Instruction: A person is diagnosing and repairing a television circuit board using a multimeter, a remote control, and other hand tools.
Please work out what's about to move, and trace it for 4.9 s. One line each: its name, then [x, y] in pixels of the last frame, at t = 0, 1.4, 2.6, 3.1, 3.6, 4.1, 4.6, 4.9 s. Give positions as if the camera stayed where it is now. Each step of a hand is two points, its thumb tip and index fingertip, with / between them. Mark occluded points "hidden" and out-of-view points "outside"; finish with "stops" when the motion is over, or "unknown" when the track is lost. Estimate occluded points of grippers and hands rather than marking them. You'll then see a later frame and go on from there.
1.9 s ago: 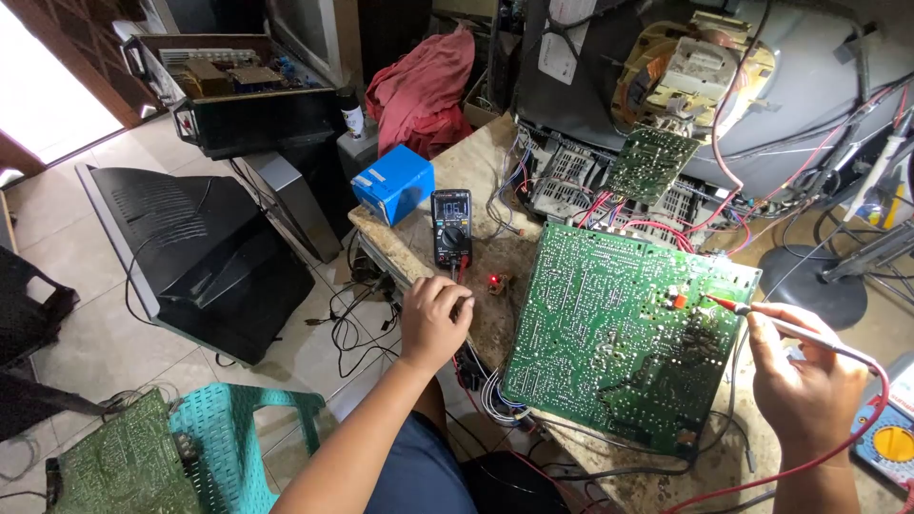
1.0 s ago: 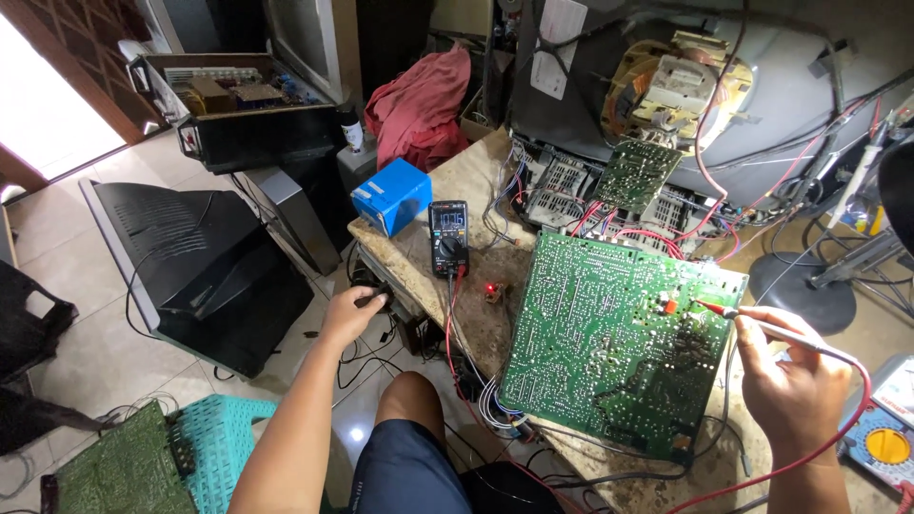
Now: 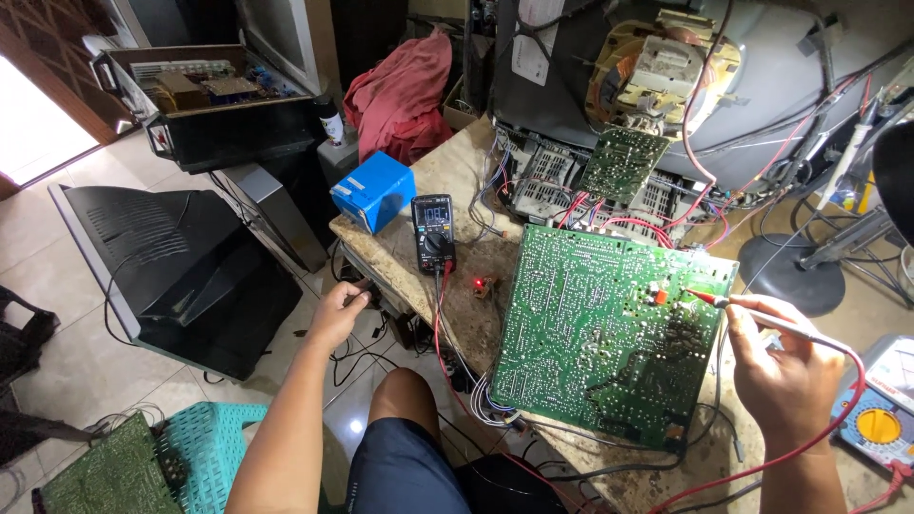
red and grey multimeter probe: [750, 313] [750, 308] [753, 455] [753, 455] [753, 455] hidden hidden hidden
black TV remote control: hidden hidden outside outside outside [792, 396] [777, 391] [771, 389]
left hand: [367, 293]/[363, 304] [406, 378]/[404, 373] unknown
right hand: [737, 310]/[736, 304] [732, 303]/[734, 299] outside outside outside [791, 372]/[729, 354] [775, 374]/[745, 353] [772, 375]/[744, 352]

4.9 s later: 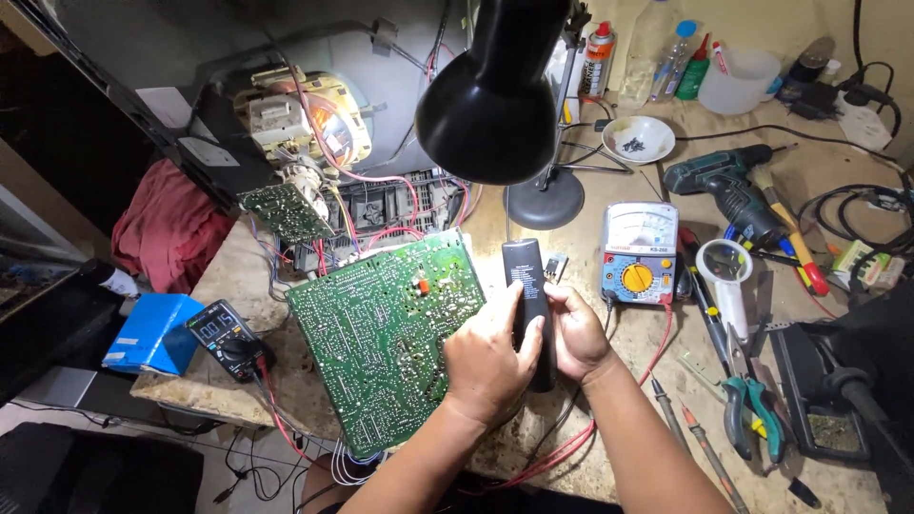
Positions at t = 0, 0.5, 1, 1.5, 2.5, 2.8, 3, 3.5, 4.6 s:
black TV remote control: [527, 307] [529, 309] [565, 308] [572, 311] [569, 301] [570, 302] [566, 303] [565, 302] [506, 386]
left hand: [540, 326]/[522, 284] [540, 321]/[522, 277] [552, 343]/[538, 304] [565, 353]/[558, 314] [587, 335]/[579, 281] [574, 335]/[584, 287] [572, 335]/[581, 288] [567, 334]/[577, 291] [532, 456]/[477, 365]
right hand: [550, 286]/[525, 281] [547, 287]/[522, 276] [558, 280]/[560, 268] [592, 258]/[557, 272] [597, 266]/[571, 259] [589, 266]/[577, 261] [590, 268]/[577, 262] [589, 270]/[576, 263] [492, 380]/[481, 352]

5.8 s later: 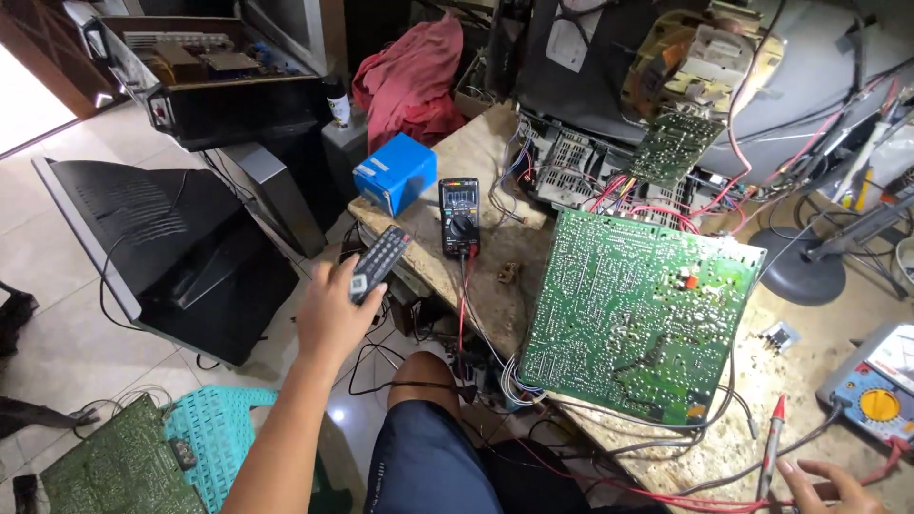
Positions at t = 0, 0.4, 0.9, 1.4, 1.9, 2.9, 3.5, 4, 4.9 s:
red and grey multimeter probe: [771, 447] [771, 447] [787, 409] [806, 362] [782, 325] [772, 321] [775, 299] [780, 303] [785, 307]
black TV remote control: [371, 271] [409, 226] stops
black power plug: hidden hidden hidden [432, 394] [425, 383] [414, 376] [376, 294] [386, 298] hidden
left hand: [381, 288]/[355, 259] [411, 246]/[398, 220] [401, 263]/[371, 237] [430, 408]/[428, 378] [411, 392]/[406, 383] [421, 373]/[416, 374] [379, 292]/[377, 290] [395, 292]/[390, 293] [419, 245]/[400, 219]
right hand: [779, 463]/[795, 473] [798, 485]/[808, 483] [803, 471]/[789, 458] [796, 360]/[759, 361] [779, 336]/[766, 319] [769, 324]/[761, 315] [795, 292]/[781, 293] [788, 297]/[775, 299] [787, 301]/[779, 301]

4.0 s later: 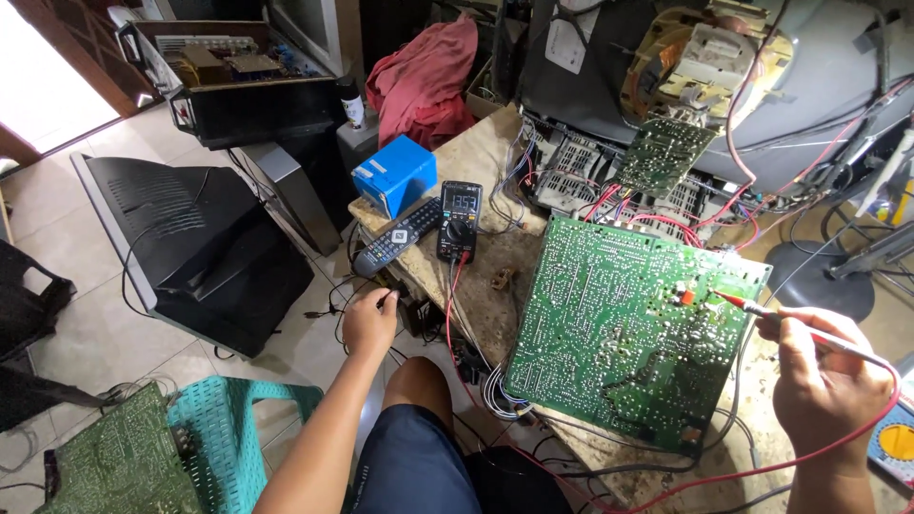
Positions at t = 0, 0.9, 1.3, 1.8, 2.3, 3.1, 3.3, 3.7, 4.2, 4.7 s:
black TV remote control: [400, 237] [408, 234] [379, 270] [417, 304] [408, 303] [412, 305] [423, 303] [431, 302] [426, 304] [421, 307]
left hand: [392, 293]/[389, 293] [415, 247]/[399, 220] [382, 300]/[365, 245] [403, 326]/[435, 274] [407, 334]/[436, 287] [404, 329]/[440, 289] [412, 325]/[456, 291] [420, 322]/[464, 289] [414, 325]/[459, 290] [419, 326]/[448, 284]

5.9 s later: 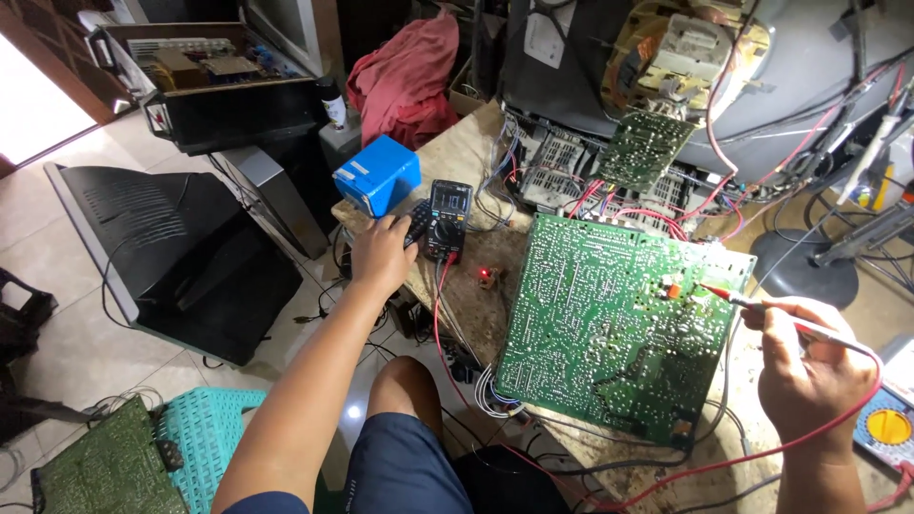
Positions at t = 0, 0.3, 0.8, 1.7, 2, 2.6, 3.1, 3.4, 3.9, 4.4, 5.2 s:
black TV remote control: [413, 228] [411, 228] [380, 282] [401, 309] [394, 240] [406, 233] [391, 237] stops
black power plug: hidden hidden hidden hidden hidden hidden [377, 294] [375, 302] [411, 378] [413, 365] [423, 360]
left hand: [415, 243]/[407, 217] [414, 246]/[408, 218] [377, 310]/[400, 262] [401, 325]/[425, 281] [395, 259]/[398, 218] [409, 240]/[402, 213] [387, 292]/[381, 287] [387, 300]/[382, 302] [416, 395]/[407, 374] [417, 374]/[417, 369] [427, 370]/[419, 370]
right hand: [776, 308]/[769, 306] [779, 305]/[771, 301] [777, 308]/[770, 301] [775, 309]/[766, 304] [774, 309]/[765, 307] [778, 311]/[768, 308] [779, 310]/[771, 304] [780, 308]/[771, 303] [770, 305]/[760, 302] [760, 313]/[749, 309] [745, 321]/[742, 306]

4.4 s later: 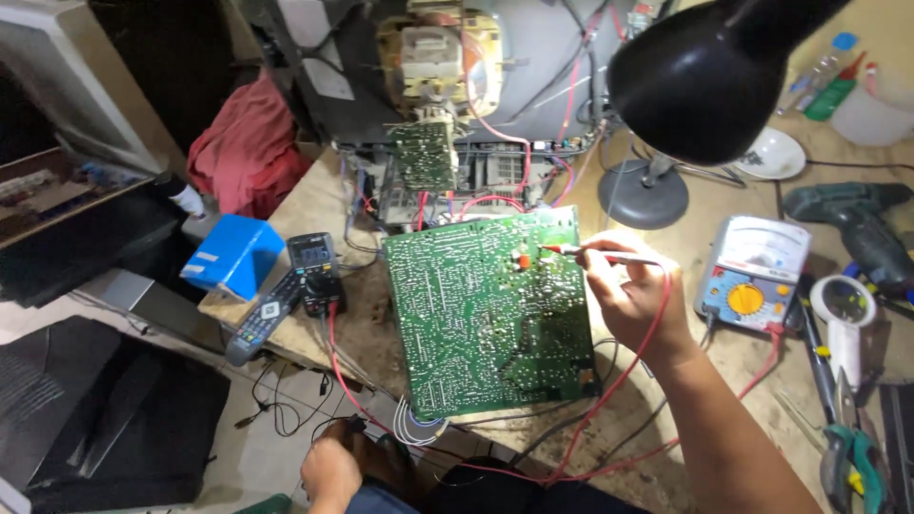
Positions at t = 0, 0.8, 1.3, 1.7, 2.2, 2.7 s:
red and grey multimeter probe: [596, 253] [595, 256] [670, 324] [659, 377] stops
black power plug: [350, 427] [360, 416] [355, 422] [349, 416] [324, 409] [256, 459]
left hand: [356, 434]/[356, 429] [366, 425]/[361, 428] [359, 426]/[353, 430] [357, 413]/[353, 419] [330, 411]/[327, 423] [266, 460]/[253, 466]
right hand: [590, 259]/[585, 257] [582, 271]/[581, 256] [660, 333]/[653, 313] [588, 434]/[594, 398] outside outside

